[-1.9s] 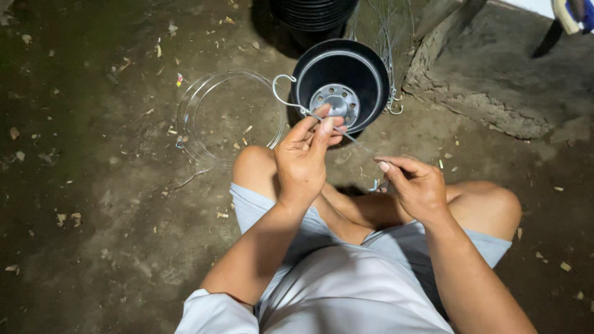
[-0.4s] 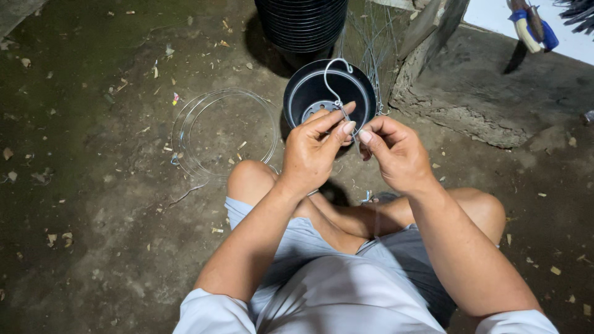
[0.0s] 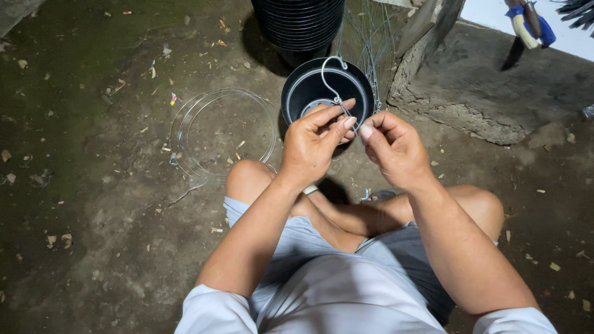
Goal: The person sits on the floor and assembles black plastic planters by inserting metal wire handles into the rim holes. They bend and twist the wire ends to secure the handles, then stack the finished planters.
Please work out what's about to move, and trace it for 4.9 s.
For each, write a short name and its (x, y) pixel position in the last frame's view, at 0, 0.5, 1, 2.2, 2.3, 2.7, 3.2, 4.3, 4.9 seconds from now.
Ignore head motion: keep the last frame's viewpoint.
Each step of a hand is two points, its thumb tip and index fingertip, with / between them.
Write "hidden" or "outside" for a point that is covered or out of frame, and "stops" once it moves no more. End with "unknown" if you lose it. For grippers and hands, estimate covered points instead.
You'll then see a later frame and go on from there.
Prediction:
three-strand wire hanger with hook: (355, 130) (361, 123) (367, 120) (366, 123) (365, 123) (367, 121) (345, 116) (341, 104) (351, 109)
left hand: (351, 123)/(354, 103) (358, 120)/(363, 98) (362, 122)/(364, 115) (352, 108)/(356, 102) (351, 108)/(355, 102) (353, 108)/(356, 102) (323, 81)/(322, 76) (308, 72)/(305, 70) (313, 73)/(309, 64)
right hand: (364, 132)/(363, 133) (364, 133)/(363, 136) (369, 129)/(369, 133) (377, 128)/(374, 133) (378, 126)/(376, 134) (380, 126)/(377, 134) (382, 120)/(378, 114) (376, 159)/(378, 159) (394, 166)/(389, 163)

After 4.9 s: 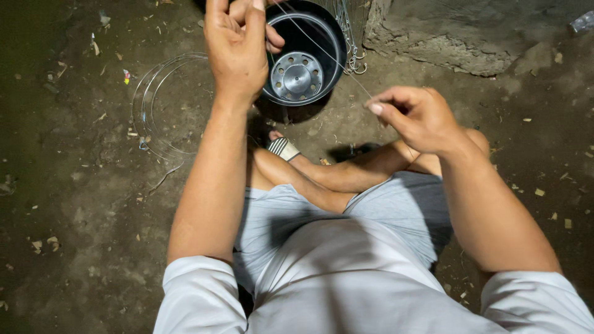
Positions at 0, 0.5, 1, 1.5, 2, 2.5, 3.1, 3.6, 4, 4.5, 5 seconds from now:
black plastic planter: (299, 56) (299, 56) (299, 56) (299, 56) (299, 56) (299, 56) (299, 56) (304, 64) (306, 81) (298, 85) (295, 85)
three-strand wire hanger with hook: (316, 45) (325, 56) (329, 45) (285, 39) (293, 40) (343, 80) (341, 63) (338, 44) (335, 49) (319, 47) (317, 49)
left hand: (259, 2)/outside outside/(267, 11) outside outside (292, 36)/(265, 8) (350, 122)/(338, 84) (331, 107)/(337, 85) (310, 116)/(314, 113) (310, 100)/(312, 94) stops
right hand: (374, 108)/(369, 106) (384, 168)/(374, 164) (383, 191)/(373, 191) (423, 118)/(434, 102) (332, 142)/(335, 141) (358, 130)/(361, 119) (361, 134)/(358, 131) (357, 130)/(355, 128) (342, 114)/(346, 114) (327, 110)/(330, 110) (327, 110)/(331, 109)

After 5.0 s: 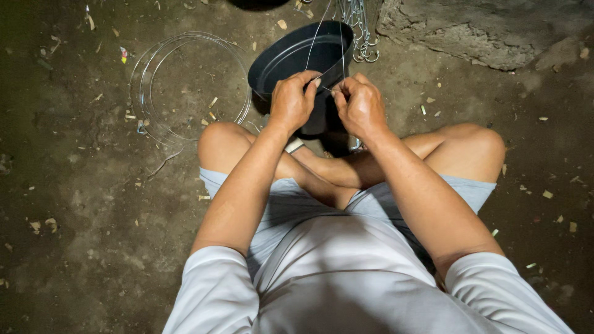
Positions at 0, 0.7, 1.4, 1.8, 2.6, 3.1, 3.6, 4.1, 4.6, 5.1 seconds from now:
black plastic planter: (304, 67) (304, 73) (307, 76) (307, 77) (307, 77) (311, 77) (310, 79) (313, 80) stops
three-strand wire hanger with hook: (327, 23) (308, 37) (320, 37) (321, 34) (320, 38) (302, 40) (314, 38) (323, 39) (331, 40) (335, 40)
left hand: (317, 80)/(318, 75) (329, 81)/(327, 67) (328, 89)/(330, 76) (329, 102)/(326, 96) (328, 108)/(321, 101) (332, 106)/(329, 97) (335, 100)/(340, 98) (342, 96)/(342, 98) stops
right hand: (335, 92)/(339, 92) (330, 98)/(337, 95) (334, 101)/(339, 83) (330, 106)/(338, 96) (334, 110)/(338, 98) (339, 105)/(337, 97) (342, 106)/(343, 99) (349, 108)/(350, 107) (349, 110)/(349, 108) (349, 116)/(348, 114)

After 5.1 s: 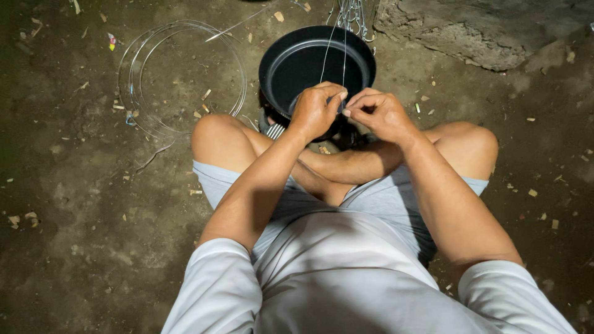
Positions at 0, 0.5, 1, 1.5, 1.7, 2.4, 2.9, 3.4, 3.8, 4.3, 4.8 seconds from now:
black plastic planter: (316, 77) (316, 75) (315, 77) (316, 79) (316, 78) (329, 86) (360, 85) (360, 85) (360, 85) (360, 85) (347, 73)
three-strand wire hanger with hook: (337, 37) (339, 38) (300, 39) (331, 37) (331, 37) (304, 27) (343, 43) (374, 52) (368, 56) (336, 56) (378, 47)
left hand: (343, 94)/(345, 93) (344, 100)/(346, 98) (344, 104)/(344, 103) (345, 107)/(345, 103) (338, 104)/(335, 84) (286, 95)/(292, 88) (337, 118)/(343, 112) (355, 147)/(363, 141) (363, 149)/(371, 144) (319, 125)/(324, 118) (345, 96)/(345, 91)
right hand: (348, 113)/(347, 112) (339, 103)/(355, 108) (349, 119)/(347, 114) (348, 124)/(345, 117) (348, 125)/(347, 121) (375, 119)/(374, 110) (372, 125)/(371, 111) (333, 165)/(329, 161) (336, 165)/(334, 164) (349, 164)/(341, 163) (378, 120)/(373, 118)

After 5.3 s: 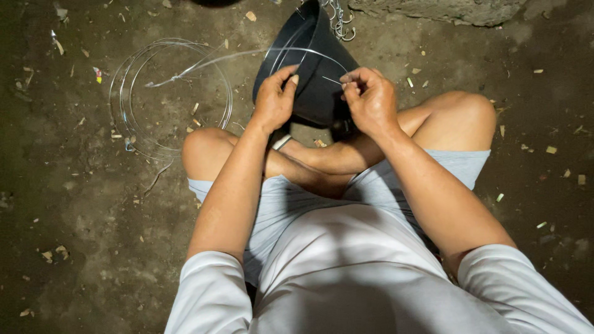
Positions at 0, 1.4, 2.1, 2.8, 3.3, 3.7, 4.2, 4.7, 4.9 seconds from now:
three-strand wire hanger with hook: (260, 51) (253, 53) (254, 54) (254, 57) (254, 57) (254, 58) (255, 65) (257, 71) (258, 76)
left hand: (297, 77)/(300, 64) (300, 80)/(303, 71) (301, 82)/(303, 72) (300, 82)/(303, 74) (301, 82)/(303, 74) (301, 82)/(303, 71) (302, 83)/(304, 73) (313, 91)/(314, 80) (318, 95)/(320, 83)

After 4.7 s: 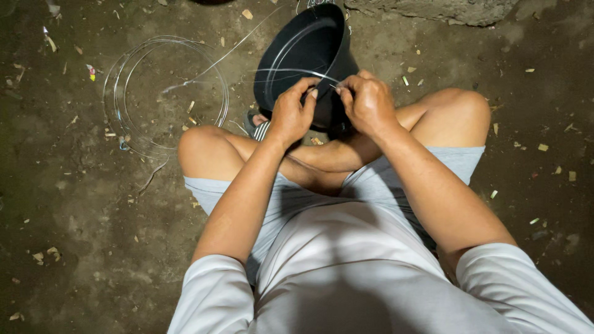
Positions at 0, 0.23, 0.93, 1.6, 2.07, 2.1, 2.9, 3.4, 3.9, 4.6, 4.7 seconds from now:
black plastic planter: (307, 65) (308, 67) (310, 72) (317, 75) (326, 75) stops
three-strand wire hanger with hook: (260, 71) (260, 76) (264, 67) (271, 60) (280, 50) (281, 50) (286, 47) (271, 56) (280, 43) (272, 48) (271, 49)
left hand: (315, 91)/(317, 80) (321, 96)/(323, 84) (330, 96)/(329, 88) (334, 113)/(333, 111) (338, 122)/(330, 116) (338, 122)/(330, 116) (339, 119)/(336, 109) (341, 114)/(345, 111) (352, 106)/(350, 109) (354, 114)/(354, 112) (355, 114)/(356, 112)
right hand: (343, 89)/(342, 88) (342, 88)/(344, 90) (336, 101)/(339, 98) (336, 116)/(342, 103) (341, 122)/(351, 116) (341, 123)/(352, 117) (349, 120)/(349, 111) (348, 117)/(349, 113) (354, 125)/(357, 122) (350, 113)/(363, 118) (349, 112)/(360, 115)

